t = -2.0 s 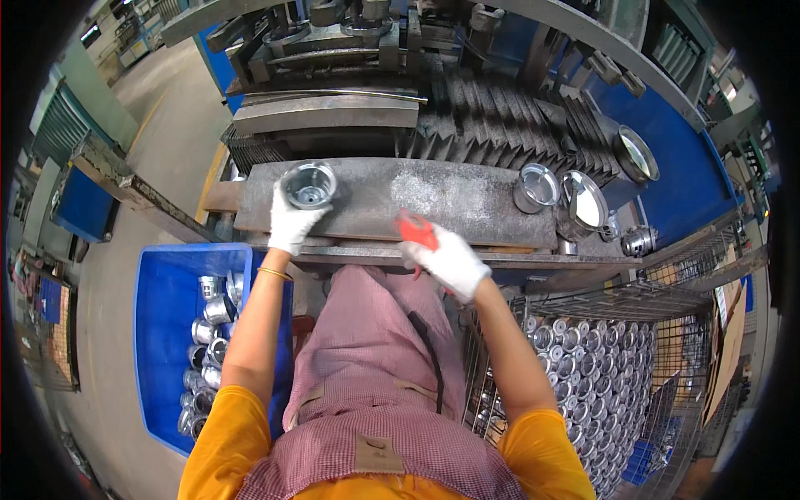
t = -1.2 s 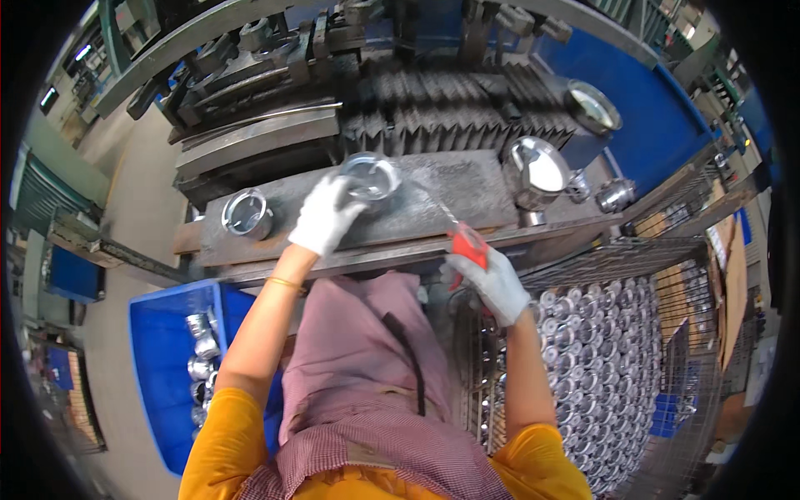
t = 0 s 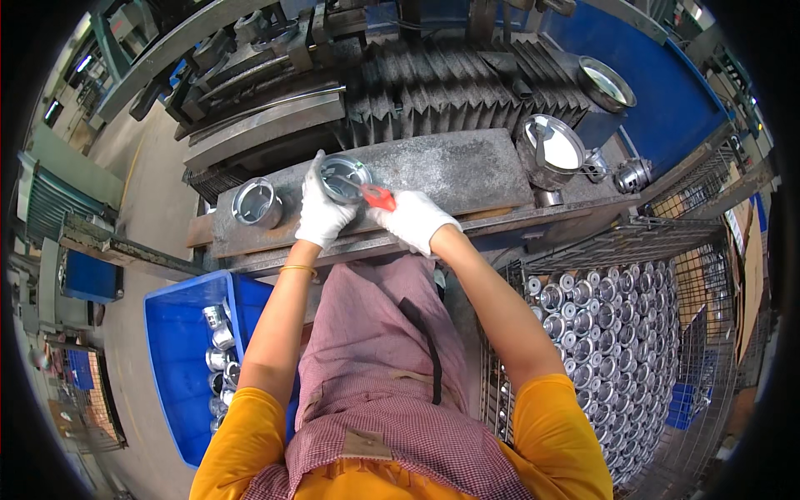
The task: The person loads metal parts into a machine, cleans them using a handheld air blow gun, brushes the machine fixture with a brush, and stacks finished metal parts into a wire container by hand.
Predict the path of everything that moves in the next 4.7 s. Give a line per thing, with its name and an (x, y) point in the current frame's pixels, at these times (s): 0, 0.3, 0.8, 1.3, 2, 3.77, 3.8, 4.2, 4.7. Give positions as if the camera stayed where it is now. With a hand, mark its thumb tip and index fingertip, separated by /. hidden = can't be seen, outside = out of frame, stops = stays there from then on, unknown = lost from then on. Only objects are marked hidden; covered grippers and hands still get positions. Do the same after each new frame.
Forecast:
red air blow gun: (378, 197) (384, 197) (396, 195) (401, 211) (408, 216) (680, 217) stops
dark-handled brush: (540, 144) (540, 144) (540, 144) (540, 144) (540, 144) outside outside outside outside
cup-shaped metal part: (342, 180) (346, 181) (346, 181) (343, 184) (339, 181) (304, 202) stops
left hand: (364, 194)/(320, 156) (365, 194)/(324, 155) (361, 194)/(323, 152) (362, 197)/(319, 157) (353, 192)/(319, 157) (301, 231)/(302, 212) (300, 233)/(300, 212) stops
right hand: (371, 215)/(387, 213) (377, 214)/(391, 211) (392, 210)/(407, 215) (395, 227)/(409, 230) (400, 234)/(407, 225) outside outside outside outside

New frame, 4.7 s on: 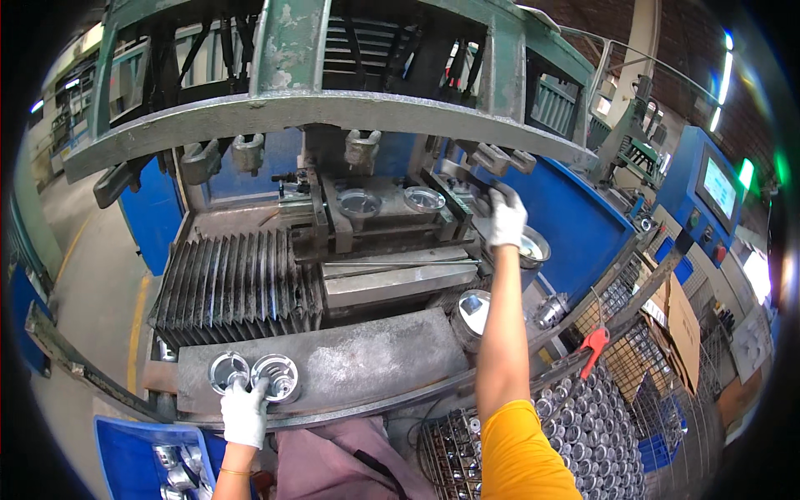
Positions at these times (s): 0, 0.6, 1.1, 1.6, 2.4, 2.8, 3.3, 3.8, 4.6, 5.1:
dark-handled brush: (472, 179) (277, 229) (245, 246) (189, 243) (484, 308) hidden hidden hidden hidden hidden
cup-shaped metal part: (230, 374) (230, 374) (230, 374) (230, 374) (230, 374) (228, 368) (471, 472) (456, 474) (441, 471) (444, 468)
cup-shaped metal part: (275, 377) (275, 377) (275, 377) (275, 377) (275, 377) (266, 377) (509, 469) outside outside outside
left hand: (261, 403)/(264, 382) (265, 396)/(268, 383) (268, 396)/(271, 382) (277, 397)/(267, 392) (257, 398)/(261, 381) (236, 389)/(241, 375) (447, 473)/(463, 444) (426, 476)/(448, 457) (413, 480)/(433, 467) (414, 479)/(433, 467)
right hand: (493, 190)/(494, 183) (278, 245)/(282, 230) (244, 264)/(248, 247) (185, 258)/(187, 244) (496, 319)/(497, 313) (458, 321)/(466, 308) (484, 480)/(509, 452) outside outside outside

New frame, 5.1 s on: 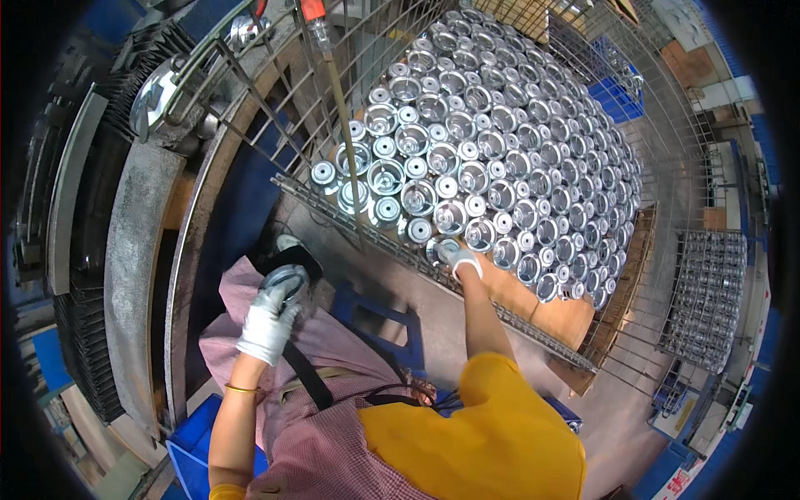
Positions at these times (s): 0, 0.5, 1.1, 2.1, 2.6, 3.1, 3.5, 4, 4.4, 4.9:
cup-shaped metal part: (286, 287) (456, 247) (473, 267) hidden hidden hidden hidden hidden hidden hidden
cup-shaped metal part: hidden hidden hidden hidden outside outside outside (200, 489) (114, 399) (119, 379)
cup-shaped metal part: hidden hidden hidden hidden hidden outside outside outside (130, 442) (129, 422)
left hand: (290, 311)/(293, 281) (370, 296)/(357, 248) (268, 333)/(261, 319) (234, 387)/(216, 371) outside outside outside (201, 495)/(206, 487) (137, 435)/(123, 432) (152, 434)/(137, 429)
right hand: (437, 248)/(448, 240) (444, 257)/(454, 239) (462, 259)/(473, 260) (334, 240)/(311, 201) (256, 301)/(239, 288) (254, 330)/(233, 310) (223, 380)/(201, 377) (200, 480)/(184, 495) (122, 391)/(114, 384) (137, 371)/(130, 371)

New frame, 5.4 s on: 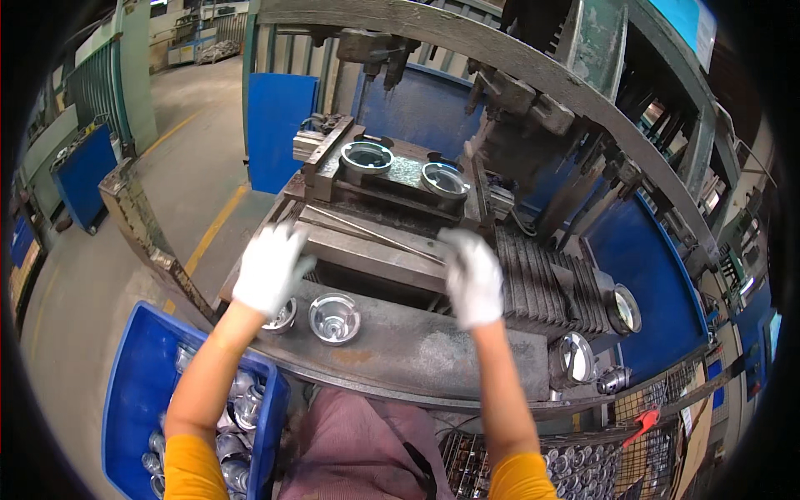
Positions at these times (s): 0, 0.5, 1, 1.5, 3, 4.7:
cup-shaped metal part: (334, 319) (334, 319) (334, 319) (334, 319) (480, 197) (449, 181)
cup-shaped metal part: (279, 312) (279, 312) (279, 312) (279, 312) (337, 178) (379, 161)
cup-shaped metal part: (366, 157) (367, 158) (352, 149) (427, 340) (470, 344) (470, 344)
cup-shaped metal part: (444, 180) (440, 178) (475, 200) (474, 345) hidden (538, 356)
left hand: (305, 264)/(304, 230) (343, 173)/(345, 168) (324, 168)/(327, 162) (413, 321)/(412, 332) (312, 202)/(320, 189) (373, 164)/(386, 148)
right hand: (444, 254)/(446, 237) (455, 198)/(448, 199) (493, 225)/(488, 216) (493, 341)/(485, 345) (490, 225)/(492, 212) (458, 204)/(465, 188)

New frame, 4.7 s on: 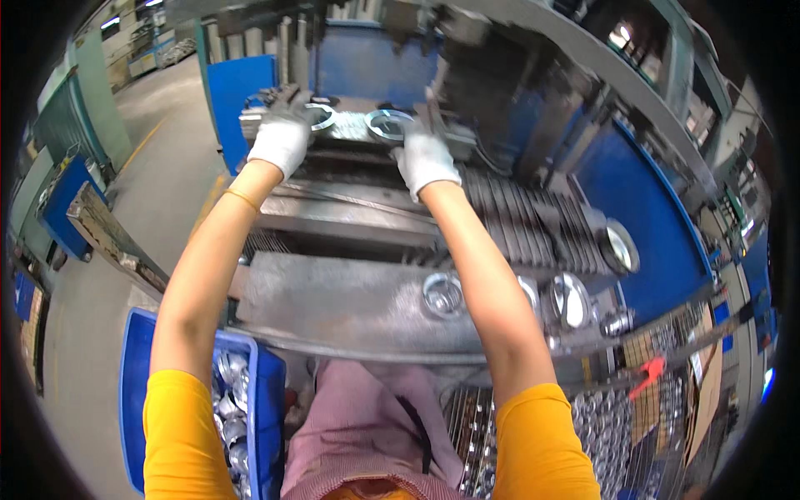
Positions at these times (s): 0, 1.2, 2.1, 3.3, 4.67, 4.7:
red air blow gun: (652, 370) (437, 349) (370, 329) (383, 318) (395, 340) (397, 341)
cup-shaped metal part: (444, 295) (351, 299) (330, 292) (335, 293) stops
left hand: (308, 127)/(318, 108) (364, 316)/(335, 267) (345, 314)/(313, 263) stops
right hand: (403, 150)/(408, 132) (427, 362)/(425, 366) (365, 344)/(377, 342) (375, 334)/(390, 334) (389, 354)/(403, 350) (390, 355)/(403, 351)

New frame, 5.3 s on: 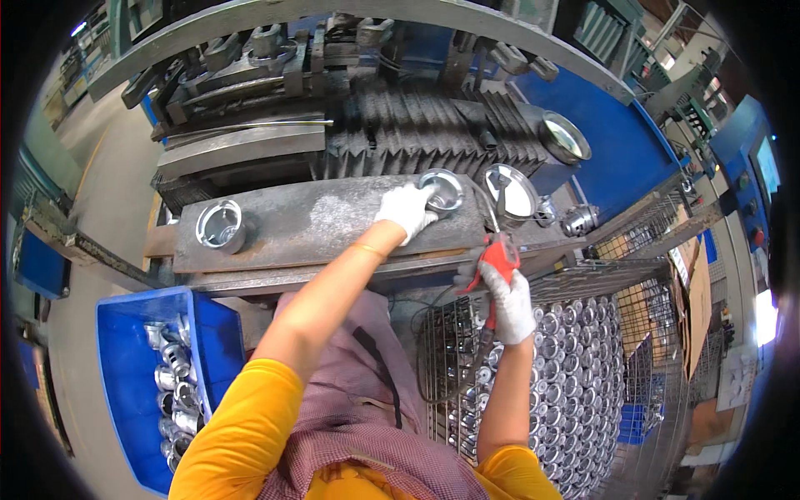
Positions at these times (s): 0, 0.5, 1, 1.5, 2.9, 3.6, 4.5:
red air blow gun: (500, 256) (360, 246) (349, 238) (347, 238) (354, 219) (372, 241) (625, 256)
cup-shaped metal part: (440, 194) (321, 208) (313, 205) (313, 207) (318, 208) (318, 208) (286, 220)
left hand: (434, 217)/(430, 190) (333, 228)/(311, 180) (324, 224)/(294, 176) (326, 227)/(292, 178) (324, 222)/(297, 177) (323, 217)/(300, 178) (277, 250)/(279, 233)
right hand: (484, 265)/(475, 254) (351, 264)/(363, 260) (342, 254)/(355, 256) (340, 254)/(352, 255) (349, 235)/(361, 240) (366, 256)/(378, 260) (562, 233)/(577, 220)

